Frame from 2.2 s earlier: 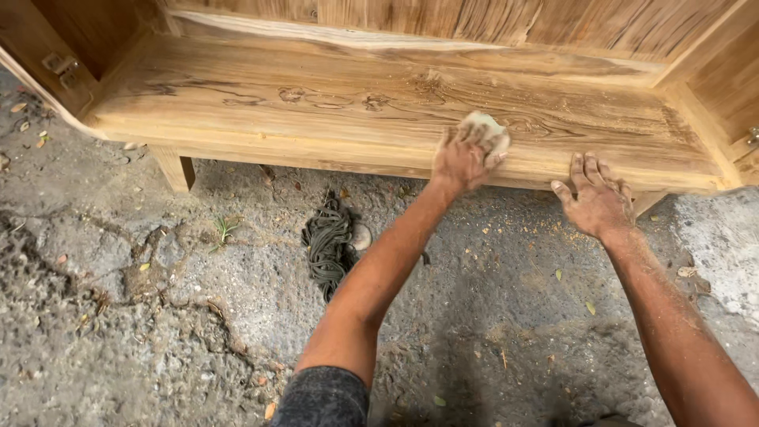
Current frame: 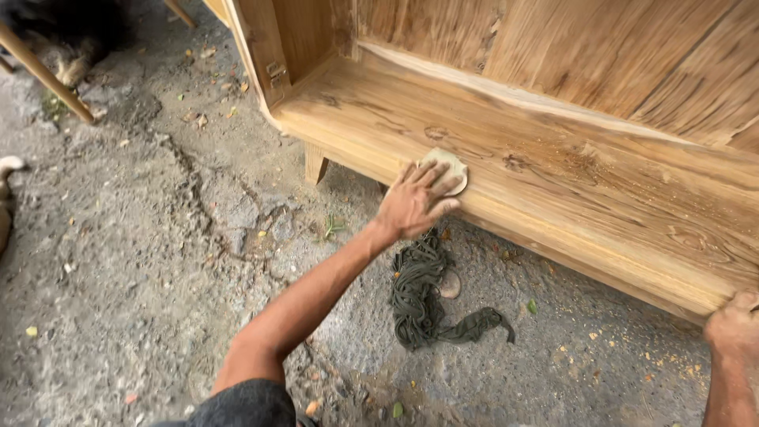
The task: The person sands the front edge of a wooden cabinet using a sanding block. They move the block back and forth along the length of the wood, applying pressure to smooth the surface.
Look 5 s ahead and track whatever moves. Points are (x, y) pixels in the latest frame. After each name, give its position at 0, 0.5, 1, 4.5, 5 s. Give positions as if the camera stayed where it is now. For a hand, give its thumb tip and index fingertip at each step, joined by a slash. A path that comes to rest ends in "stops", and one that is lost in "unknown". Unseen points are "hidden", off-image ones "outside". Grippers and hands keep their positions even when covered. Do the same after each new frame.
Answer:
pale folded sandpaper: (445, 172) (488, 172) (417, 137) (467, 150) (390, 124)
left hand: (443, 188)/(447, 165) (490, 197)/(491, 177) (426, 160)/(425, 146) (488, 193)/(490, 163) (406, 140)/(406, 129)

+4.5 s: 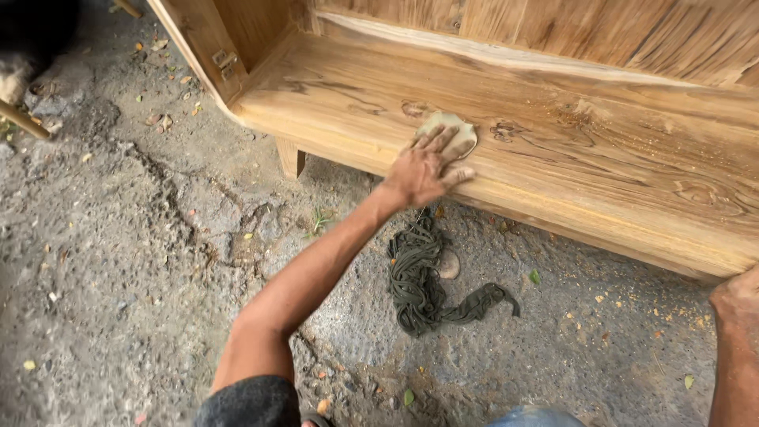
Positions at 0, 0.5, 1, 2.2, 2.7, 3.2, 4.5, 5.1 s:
pale folded sandpaper: (449, 134) (362, 115) (380, 112) (381, 101) (600, 141) (645, 177) (353, 140) (401, 159)
left hand: (476, 180)/(476, 145) (381, 131)/(381, 118) (388, 130)/(392, 119) (439, 118)/(421, 101) (606, 133)/(595, 143) (672, 228)/(660, 186) (375, 148)/(383, 140) (409, 168)/(425, 160)

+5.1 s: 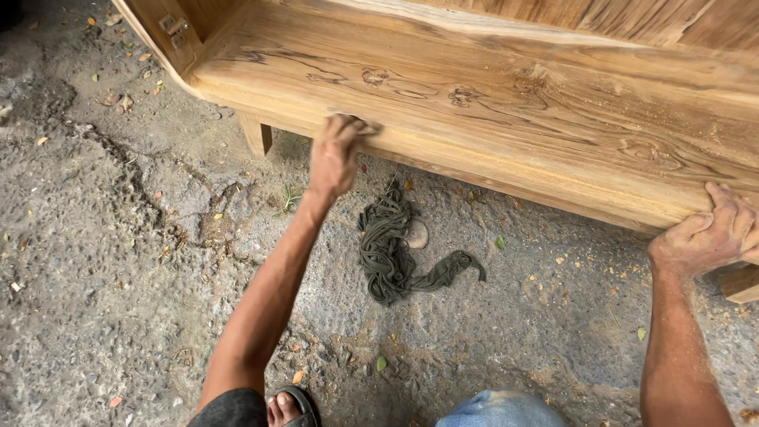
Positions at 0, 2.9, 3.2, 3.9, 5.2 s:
pale folded sandpaper: (355, 126) (360, 125) (385, 128) (386, 133) (501, 165)
left hand: (363, 135)/(378, 125) (344, 144)/(348, 131) (368, 139)/(376, 126) (389, 146)/(398, 138) (493, 188)/(502, 161)

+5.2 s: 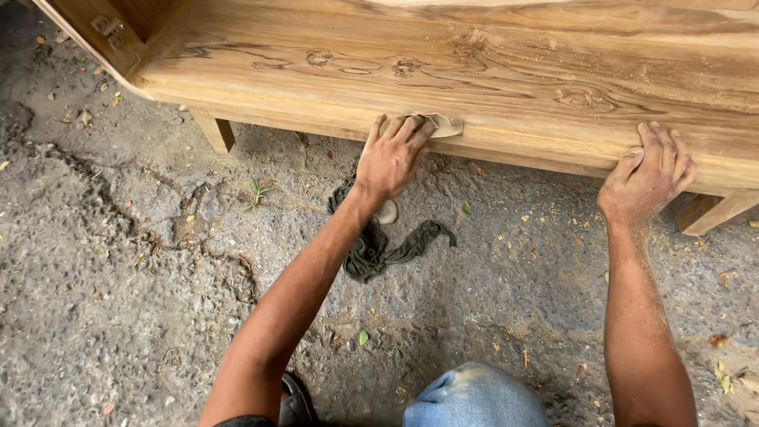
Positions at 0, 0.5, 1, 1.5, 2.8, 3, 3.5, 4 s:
pale folded sandpaper: (436, 125) (422, 125) (408, 118) (443, 125) (442, 115) (365, 113) (397, 110) (423, 94)
left hand: (432, 148)/(438, 120) (424, 162)/(433, 121) (376, 135)/(367, 137) (301, 136)/(305, 85) (271, 153)/(280, 100) (263, 159)/(277, 103) stops
right hand: (642, 152)/(643, 124) (618, 160)/(627, 134) (418, 147)/(418, 132) (420, 140)/(429, 132) (417, 144)/(422, 135) (368, 135)/(370, 121) (389, 138)/(396, 124) (407, 130)/(409, 106)

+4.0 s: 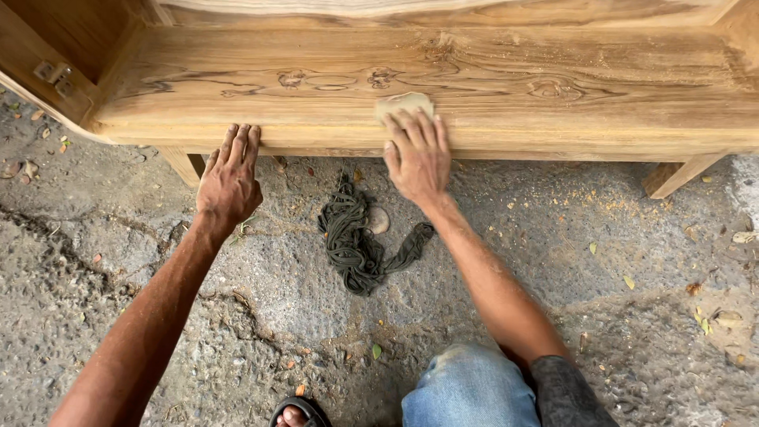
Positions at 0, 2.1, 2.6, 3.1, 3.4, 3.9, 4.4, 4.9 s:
pale folded sandpaper: (404, 107) (430, 102) (270, 103) (307, 113) (277, 93) (277, 90) (149, 96) (290, 96)
left hand: (248, 192)/(256, 132) (373, 140)/(381, 112) (311, 116)/(301, 97) (332, 136)/(340, 106) (313, 115)/(296, 95) (308, 118)/(298, 104) (194, 101)/(171, 91) (311, 122)/(300, 91)
right hand: (393, 143)/(391, 119) (435, 114)/(434, 110) (542, 117)/(547, 93) (554, 119)/(552, 93) stops

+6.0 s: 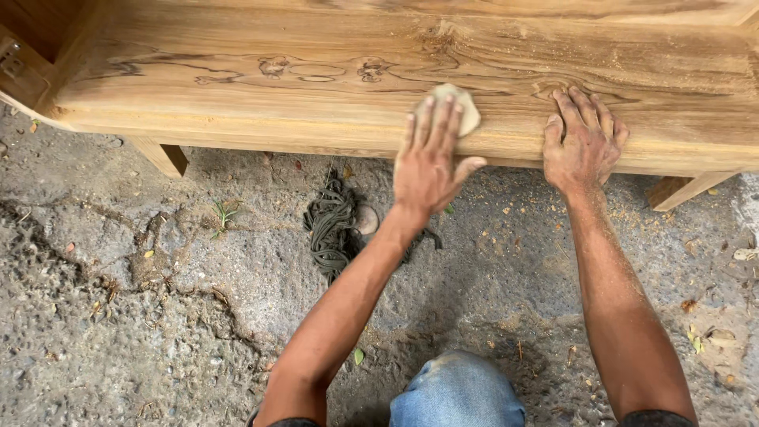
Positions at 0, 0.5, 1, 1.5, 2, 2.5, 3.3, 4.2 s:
pale folded sandpaper: (452, 110) (457, 102) (504, 109) (505, 119) (614, 133) (548, 108) (601, 97) hidden
left hand: (472, 163)/(442, 106) (484, 153)/(462, 103) (422, 128)/(424, 95) (278, 121)/(250, 87) (283, 123)/(261, 92) (283, 132)/(260, 100) (271, 139)/(261, 91) (439, 29)/(435, 20)
right hand: (554, 119)/(556, 91) (551, 114)/(556, 86) (490, 136)/(492, 101) (471, 144)/(488, 110) (565, 143)/(582, 115) (512, 133)/(520, 108) (547, 92)/(568, 99) (445, 97)/(445, 85)

